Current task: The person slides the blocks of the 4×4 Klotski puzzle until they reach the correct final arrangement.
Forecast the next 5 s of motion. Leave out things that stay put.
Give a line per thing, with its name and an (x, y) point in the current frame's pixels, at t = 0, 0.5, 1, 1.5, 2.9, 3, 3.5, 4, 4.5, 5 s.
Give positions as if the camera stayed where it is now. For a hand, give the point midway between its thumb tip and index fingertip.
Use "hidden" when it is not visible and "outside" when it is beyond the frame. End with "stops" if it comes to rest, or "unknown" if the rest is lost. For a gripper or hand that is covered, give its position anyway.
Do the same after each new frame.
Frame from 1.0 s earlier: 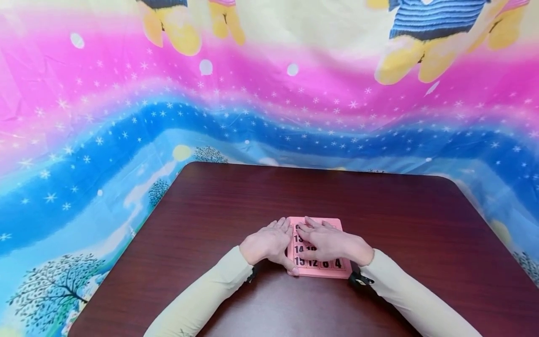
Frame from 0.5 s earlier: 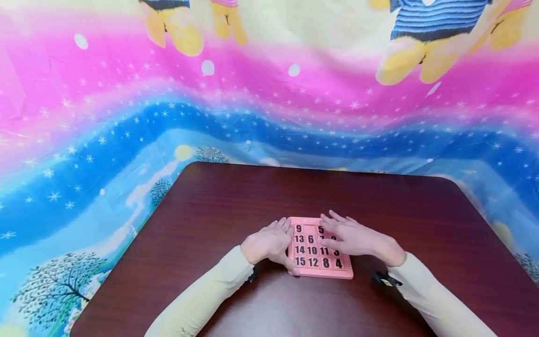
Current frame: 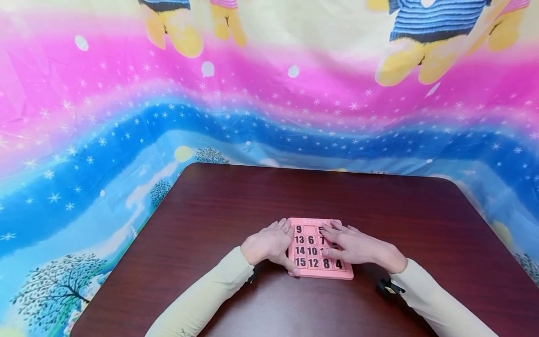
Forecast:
pink number 5 tile: (321, 230) (310, 229) stops
right hand: (325, 243) (314, 243) (321, 242) (335, 243) (339, 255) (339, 255) (336, 248) (337, 246) (339, 268) (338, 261)

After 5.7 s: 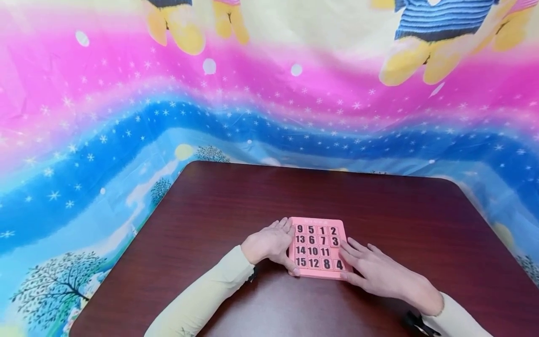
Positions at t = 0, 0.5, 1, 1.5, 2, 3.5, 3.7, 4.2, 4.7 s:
pink number 4 tile: (339, 265) (339, 264) (337, 252) stops
pink number 8 tile: (327, 264) (327, 264) (327, 264) (328, 264) (339, 265) hidden hidden hidden hidden
pink number 12 tile: (314, 263) (314, 263) (314, 263) (314, 263) (314, 263) (326, 264) (326, 264) hidden hidden
right hand: (341, 265) (344, 284) (342, 269) (333, 285) (343, 285) (331, 283) (332, 283) (311, 280) (311, 282)

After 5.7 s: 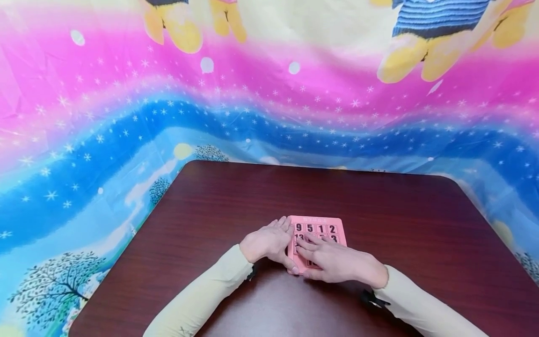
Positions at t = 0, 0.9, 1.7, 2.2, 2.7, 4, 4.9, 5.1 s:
pink number 9 tile: (299, 227) (299, 227) (299, 227) (299, 227) (299, 227) (298, 237) stops
pink number 14 tile: (298, 249) (299, 260) stops
pink number 13 tile: (299, 237) (299, 237) (299, 237) (299, 240) (299, 249) stops
right hand: (302, 263) (303, 274) (306, 252) (306, 253) (306, 265) (302, 250) (310, 240) (306, 241)

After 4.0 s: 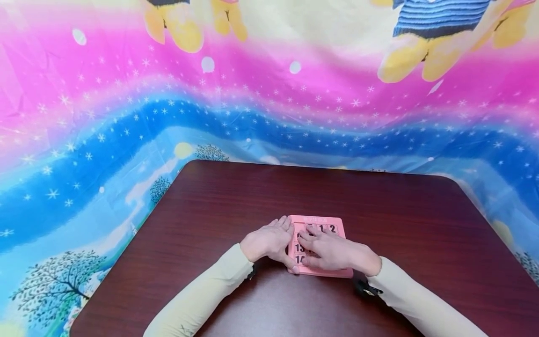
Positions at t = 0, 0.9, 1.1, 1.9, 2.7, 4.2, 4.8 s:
pink number 1 tile: (322, 227) hidden hidden hidden (319, 228) (311, 228) (311, 228)
right hand: (303, 250) (310, 240) (306, 240) (321, 236) (322, 241) (341, 244) (330, 243)

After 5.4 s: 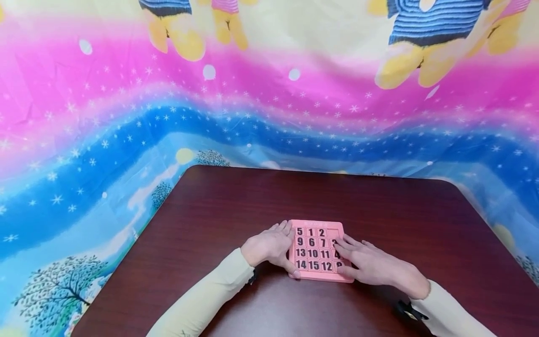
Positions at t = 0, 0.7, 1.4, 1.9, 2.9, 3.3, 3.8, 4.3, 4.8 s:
pink number 4 tile: (337, 255) (337, 255) (337, 254) (337, 254) (335, 243) stops
pink number 8 tile: (339, 265) (339, 265) (339, 265) (339, 265) (339, 265) (339, 265) (339, 266) (337, 254) (336, 253)
right hand: (339, 258) (336, 251) (334, 246) (339, 263) (338, 258) (341, 279) (341, 287) (340, 273) (330, 285)

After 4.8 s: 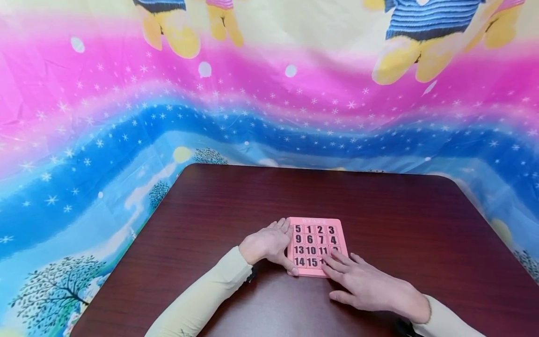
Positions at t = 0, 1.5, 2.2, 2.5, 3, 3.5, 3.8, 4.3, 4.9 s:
pink number 15 tile: (312, 262) (311, 262) (322, 263) (323, 263) hidden hidden hidden hidden hidden
pink number 14 tile: (299, 261) (299, 261) (299, 261) (299, 261) (299, 261) (299, 261) (303, 261) (311, 262) hidden
right hand: (328, 282) (317, 281) (326, 281) (327, 281) (313, 276) (307, 277) (311, 276) (323, 275) (306, 266)

